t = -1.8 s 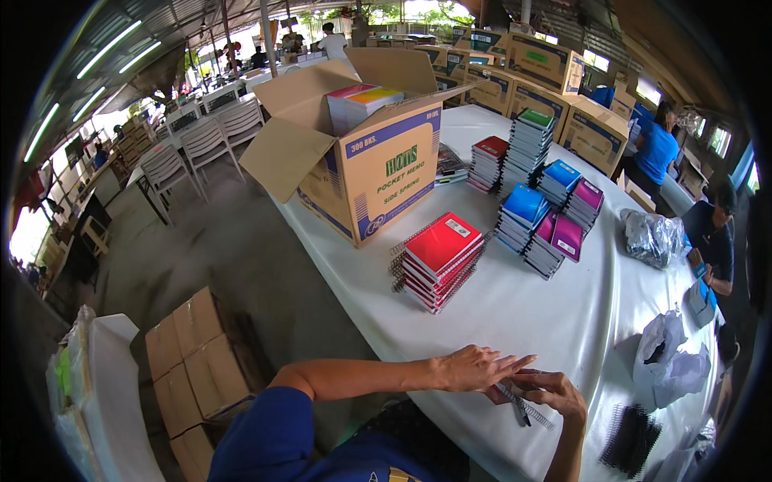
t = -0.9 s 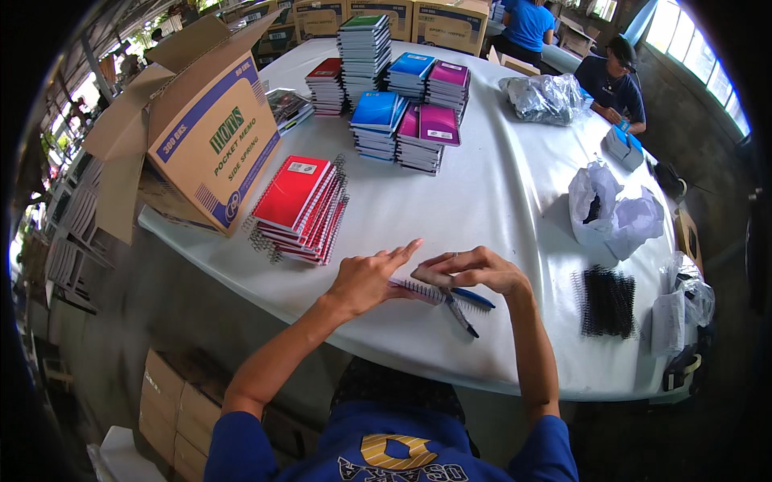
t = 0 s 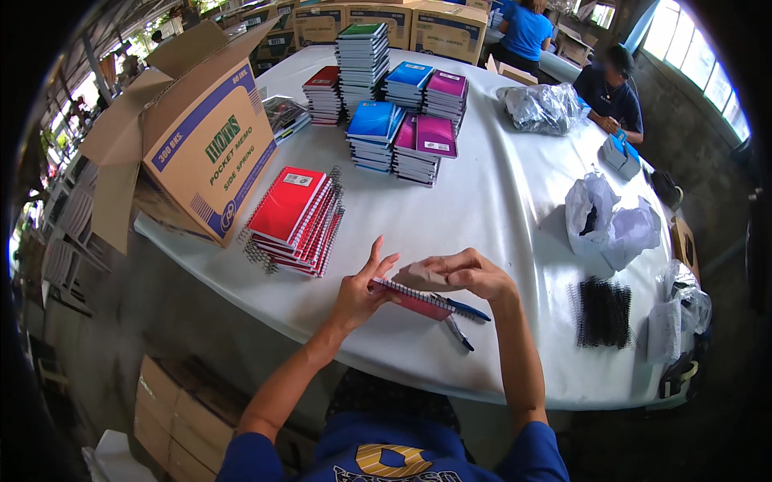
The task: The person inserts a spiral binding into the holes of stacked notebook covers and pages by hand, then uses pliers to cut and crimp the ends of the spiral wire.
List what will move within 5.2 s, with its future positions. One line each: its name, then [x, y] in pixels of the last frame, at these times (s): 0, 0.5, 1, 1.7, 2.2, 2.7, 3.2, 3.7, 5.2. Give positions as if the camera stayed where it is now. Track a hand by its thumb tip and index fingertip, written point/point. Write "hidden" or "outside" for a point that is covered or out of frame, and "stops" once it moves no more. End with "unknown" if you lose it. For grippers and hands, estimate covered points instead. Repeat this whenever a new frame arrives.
red spiral notebook: [414, 300] [410, 303] [403, 273] [401, 276] [403, 279] [339, 217] [292, 204] [281, 209] [347, 263]
stack of red spiral notebooks: [296, 222] [296, 222] [296, 222] [296, 222] [296, 222] [296, 222] [296, 222] [296, 222] [360, 282]
brown curved pad: [423, 277] [492, 255] [486, 262] stops
blue-handled pliers: [461, 321] [461, 321] [426, 366] [447, 294] [413, 324] [459, 289] stops
left hand: [400, 297]/[375, 236] [391, 304]/[401, 272] [400, 288]/[398, 258] [398, 294]/[394, 264] [401, 298]/[399, 267] [303, 240]/[315, 185] [300, 254]/[297, 199] [258, 171]/[257, 160] [355, 246]/[358, 257]
right hand: [443, 283]/[417, 274] [484, 290]/[488, 273] [452, 336]/[439, 318] [442, 309]/[445, 288] [412, 332]/[412, 311] [402, 278]/[418, 221] [366, 224]/[365, 201] [334, 203]/[355, 180] [348, 333]/[356, 329]

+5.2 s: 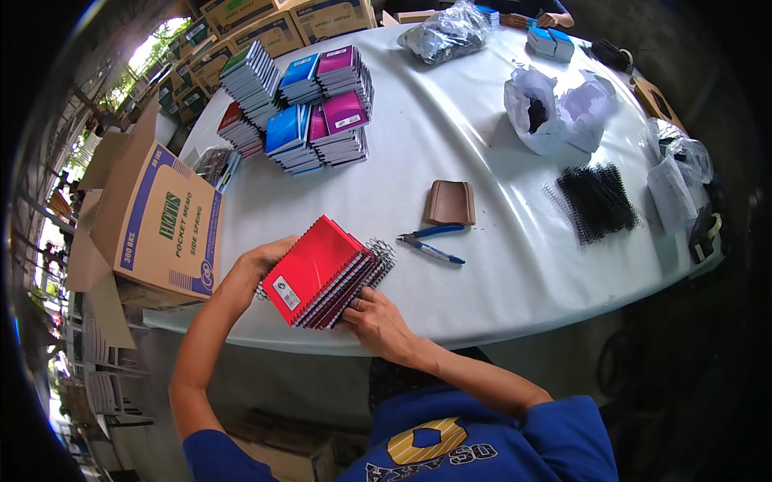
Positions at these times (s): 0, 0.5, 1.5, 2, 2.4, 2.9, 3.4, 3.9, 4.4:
blue-handled pliers: [429, 241] [429, 241] [429, 241] [429, 241] [419, 242] [432, 251] [430, 262] [358, 296] [364, 293]
left hand: [316, 249]/[326, 256] [225, 330]/[229, 314] [231, 299]/[239, 278] [322, 220]/[329, 242] [358, 250]/[353, 208] [346, 283]/[358, 246] [366, 262]/[372, 221] [362, 249]/[396, 219] [362, 254]/[405, 221]
right hand: [343, 329]/[349, 322] [375, 196]/[379, 218] [422, 266]/[405, 265] [328, 317]/[344, 308] [429, 254]/[428, 241] [426, 271]/[419, 253] [423, 271]/[422, 277] [378, 259]/[341, 307] [381, 262]/[354, 313]

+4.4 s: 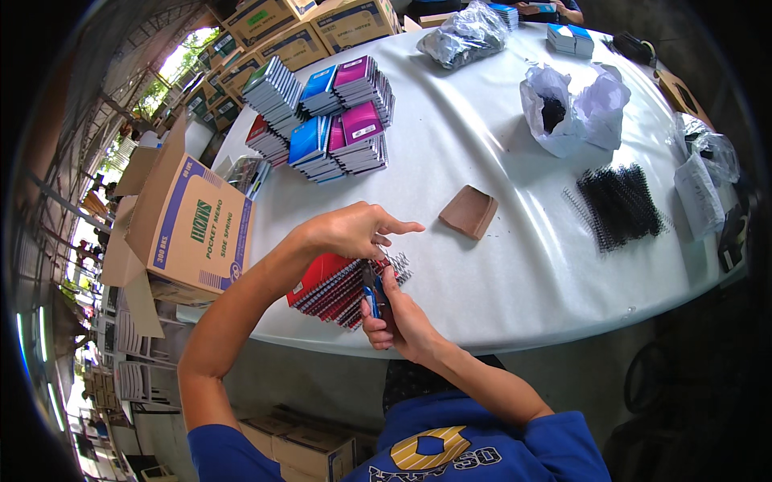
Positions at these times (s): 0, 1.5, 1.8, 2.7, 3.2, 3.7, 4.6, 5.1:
blue-handled pliers: [374, 294] [375, 304] [380, 305] [380, 311] [386, 305] [389, 304] [400, 307] [401, 307]
left hand: [378, 257]/[420, 226] [376, 256]/[414, 227] [376, 259]/[419, 234] [377, 261]/[422, 239] [382, 262]/[425, 240] [389, 265]/[429, 236] [394, 267]/[430, 251] [392, 272]/[422, 260]
right hand: [394, 266]/[366, 313] [395, 271]/[361, 312] [397, 279]/[363, 321] [398, 280]/[368, 320] [402, 279]/[372, 316] [407, 275]/[378, 313] [415, 279]/[387, 316] [415, 279]/[388, 316]

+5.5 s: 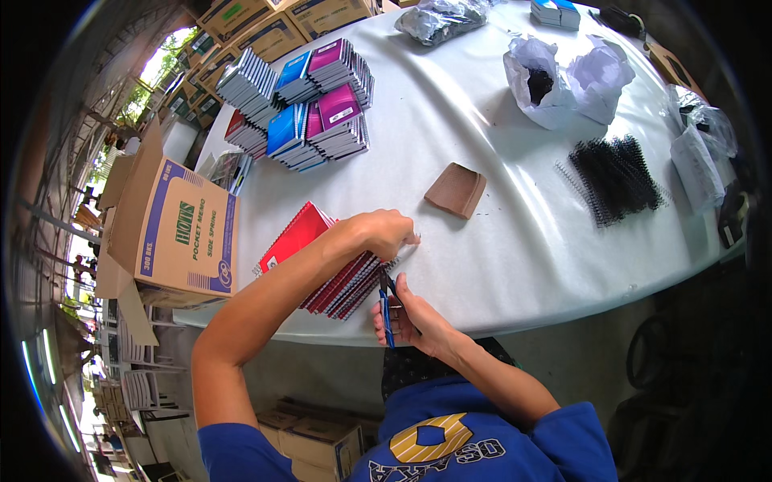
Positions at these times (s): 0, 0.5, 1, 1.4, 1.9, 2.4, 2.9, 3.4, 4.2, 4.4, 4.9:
blue-handled pliers: [387, 304] [390, 309] [391, 308] [392, 298] [396, 298] [395, 300] [413, 298] [521, 254] stops
bunch of black wire offcuts: hidden hidden hidden hidden hidden hidden [441, 240] [454, 248] [435, 260] [419, 265] [498, 83]
left hand: [383, 255]/[415, 240] [385, 247]/[428, 231] [386, 268]/[428, 229] [383, 253]/[430, 223] [385, 260]/[432, 224] [389, 260]/[431, 225] [394, 258]/[437, 223] [382, 217]/[395, 154] [370, 350]/[374, 332] [391, 366]/[400, 353] [344, 347]/[313, 334]
right hand: [401, 269]/[380, 311] [404, 275]/[380, 316] [401, 274]/[380, 315] [401, 271]/[385, 312] [404, 269]/[384, 308] [407, 266]/[384, 304] [420, 270]/[410, 310] [425, 302]/[409, 241] [436, 291]/[439, 241] [413, 283]/[413, 262] [476, 73]/[495, 80]

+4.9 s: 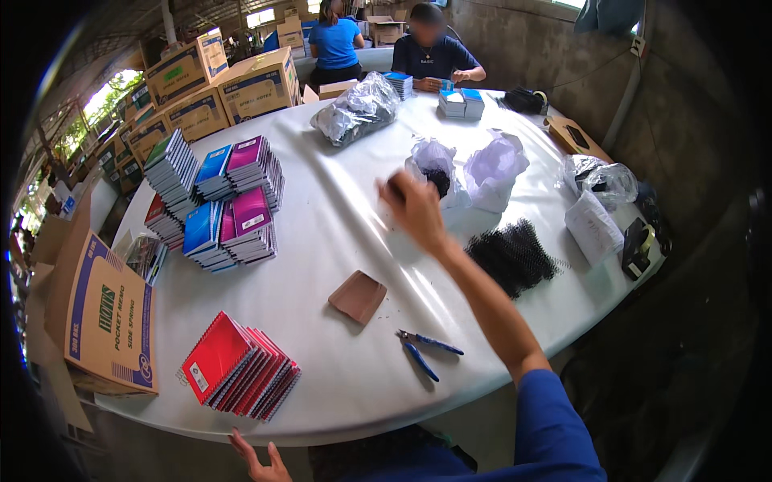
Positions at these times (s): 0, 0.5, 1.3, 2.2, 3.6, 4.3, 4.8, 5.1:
red spiral notebook: [217, 355] [220, 356] [209, 338] stops
blue-handled pliers: [422, 349] [422, 349] [394, 350] [234, 348] [261, 350] [258, 361] stops
bunch of black wire offcuts: [396, 190] [430, 162] hidden hidden hidden hidden hidden hidden
left hand: [270, 445]/[238, 434] [273, 423]/[233, 410] [240, 389]/[202, 369] [247, 341]/[240, 318] [260, 351]/[242, 313] [264, 354]/[242, 311] [267, 358]/[242, 310] unknown
right hand: [375, 187]/[392, 191] [417, 168]/[419, 163] [410, 361]/[399, 337] [262, 320]/[238, 327] [306, 328]/[299, 323] [301, 338]/[299, 338] [284, 343]/[271, 340] [281, 337]/[265, 337]

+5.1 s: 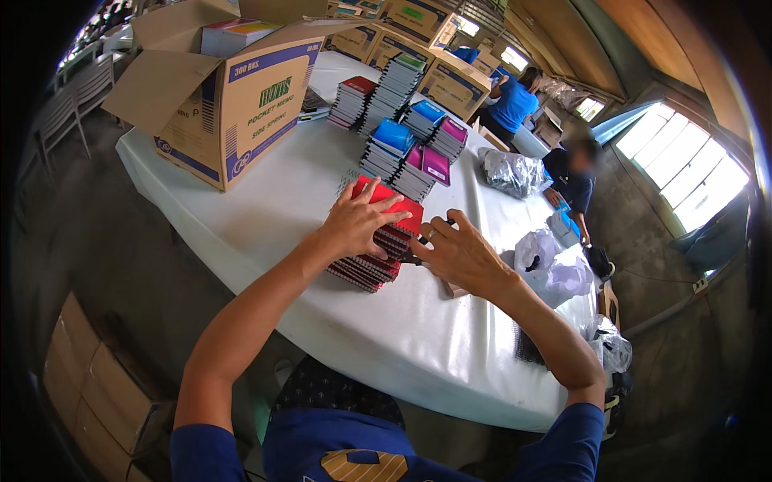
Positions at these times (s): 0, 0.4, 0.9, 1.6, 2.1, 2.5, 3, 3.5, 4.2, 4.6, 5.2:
blue-handled pliers: [422, 251] [406, 259] [403, 263] [401, 274] [401, 277] [406, 267] [398, 273] [387, 282] [391, 272] [393, 267] hidden
right hand: [434, 253]/[426, 244] [433, 273]/[431, 266] [420, 273]/[415, 266] [432, 284]/[426, 277] [433, 300]/[425, 288] [419, 281]/[403, 275] [419, 282]/[409, 274] [411, 291]/[410, 284] [404, 296]/[407, 290] [403, 284]/[391, 280] [400, 293]/[393, 285]

